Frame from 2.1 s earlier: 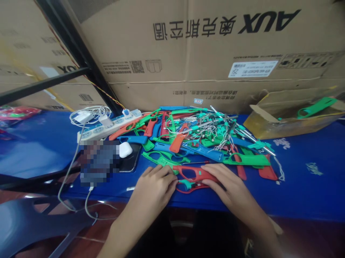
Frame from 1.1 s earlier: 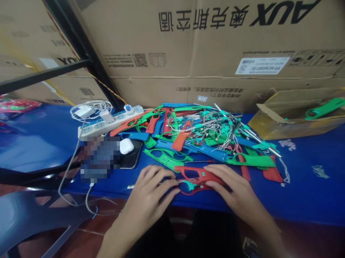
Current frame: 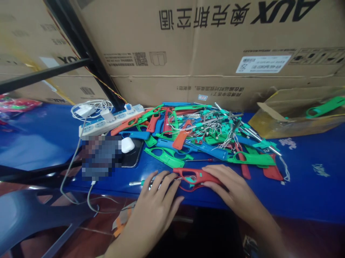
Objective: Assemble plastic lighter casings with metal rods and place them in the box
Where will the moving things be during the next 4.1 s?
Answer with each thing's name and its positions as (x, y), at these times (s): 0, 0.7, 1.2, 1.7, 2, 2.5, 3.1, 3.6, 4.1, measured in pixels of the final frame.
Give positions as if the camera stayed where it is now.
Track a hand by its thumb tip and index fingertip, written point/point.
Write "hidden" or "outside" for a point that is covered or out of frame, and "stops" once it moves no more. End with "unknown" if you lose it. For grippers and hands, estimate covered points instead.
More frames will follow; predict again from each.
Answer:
left hand: (181, 194)/(183, 181) (182, 189)/(182, 182) (169, 183)/(171, 170) (170, 182)/(176, 175) (171, 182)/(176, 175) (171, 181)/(175, 174) (171, 182)/(176, 174) (172, 181)/(177, 176) (174, 178)/(176, 177)

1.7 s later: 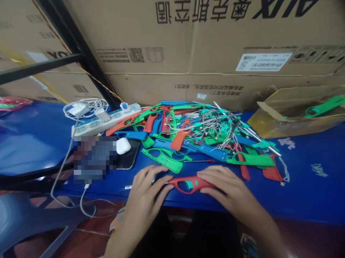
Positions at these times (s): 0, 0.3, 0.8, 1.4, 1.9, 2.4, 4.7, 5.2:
red lighter with metal rod: (186, 185) (185, 185) (186, 184) (186, 185) (186, 185) (186, 185) (189, 214) (190, 218)
left hand: (168, 184)/(174, 178) (169, 185)/(174, 177) (169, 184)/(174, 176) (169, 185)/(174, 176) (170, 183)/(175, 178) (172, 181)/(174, 179) (188, 200)/(199, 194) (189, 195)/(196, 219)

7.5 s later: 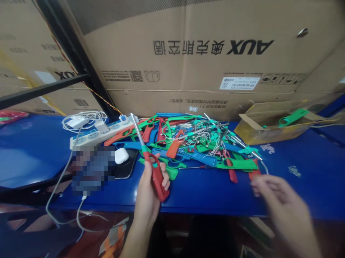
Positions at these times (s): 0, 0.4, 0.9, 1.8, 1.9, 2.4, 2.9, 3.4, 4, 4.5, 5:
red lighter with metal rod: (151, 163) (149, 163) (146, 164) (142, 166) (139, 168) (149, 184) (157, 194) (155, 194) (155, 191) stops
screwdriver with purple handle: (203, 167) (203, 167) (203, 167) (203, 167) (203, 167) (203, 167) (203, 167) (203, 167) (203, 172) (212, 172) (223, 173)
small metal screw: (236, 180) (172, 187) (169, 191) (165, 190) hidden hidden hidden hidden hidden hidden hidden
left hand: (151, 159)/(160, 157) (145, 157)/(158, 154) (143, 161)/(154, 154) (136, 166)/(150, 158) (132, 169)/(147, 160) (142, 179)/(143, 168) (140, 212)/(95, 208) (182, 195)/(187, 175) (188, 198)/(194, 187) stops

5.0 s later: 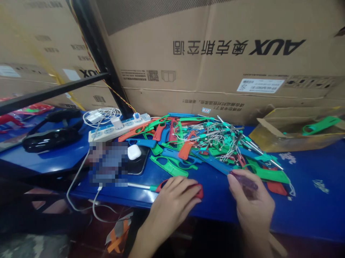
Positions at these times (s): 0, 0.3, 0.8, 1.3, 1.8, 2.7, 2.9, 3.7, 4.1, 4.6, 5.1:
screwdriver with purple handle: (239, 179) (236, 188) (221, 181) (220, 180) (211, 178) (215, 185) (216, 185) (213, 185) (215, 187) (213, 191) (216, 189)
left hand: (200, 199)/(203, 190) (200, 199)/(203, 190) (199, 198)/(203, 189) (199, 198)/(203, 189) (200, 197)/(203, 189) (201, 203)/(204, 192) stops
right hand: (229, 175)/(234, 173) (232, 184)/(232, 183) (216, 180)/(218, 178) (214, 180)/(214, 176) (205, 179)/(213, 161) (220, 189)/(224, 181) (222, 188)/(226, 178) (221, 182)/(213, 170) (223, 184)/(211, 175) (216, 184)/(215, 179) (214, 179)/(210, 172)

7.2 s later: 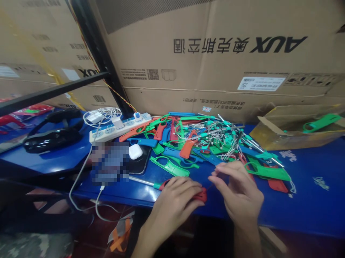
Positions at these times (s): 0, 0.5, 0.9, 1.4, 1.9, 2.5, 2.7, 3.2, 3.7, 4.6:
red lighter with metal rod: (169, 188) (169, 189) (170, 188) (170, 188) (170, 188) (171, 188) (169, 190) (170, 191) (170, 189) (235, 174)
screwdriver with purple handle: (214, 179) (215, 180) (214, 182) (215, 182) (218, 185) (225, 186) (231, 183) (226, 186) (219, 182) (219, 182)
left hand: (205, 203)/(206, 195) (205, 203)/(206, 194) (205, 203)/(206, 194) (205, 202)/(206, 193) (205, 202)/(204, 192) (205, 201)/(204, 191) (205, 200)/(203, 188) (204, 200)/(203, 182) (189, 184)/(197, 175) (174, 180)/(187, 185)
right hand: (212, 178)/(217, 170) (212, 179)/(212, 171) (215, 178)/(218, 170) (218, 180)/(215, 174) (229, 185)/(218, 172) (218, 184)/(220, 180) (221, 181)/(228, 177) (234, 188)/(235, 185) (202, 201)/(198, 186) (224, 178)/(221, 181)

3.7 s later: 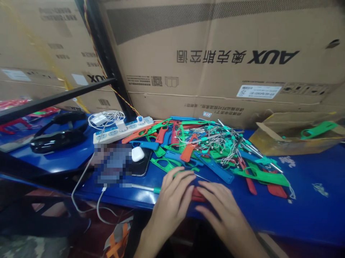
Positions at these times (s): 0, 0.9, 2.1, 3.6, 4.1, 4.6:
red lighter with metal rod: (170, 192) (234, 178) (207, 171) hidden hidden (310, 133)
left hand: (188, 188)/(197, 178) (175, 183)/(187, 188) (190, 188)/(199, 195) stops
right hand: (201, 204)/(197, 190) (223, 182)/(220, 185) (206, 177)/(211, 194) unknown

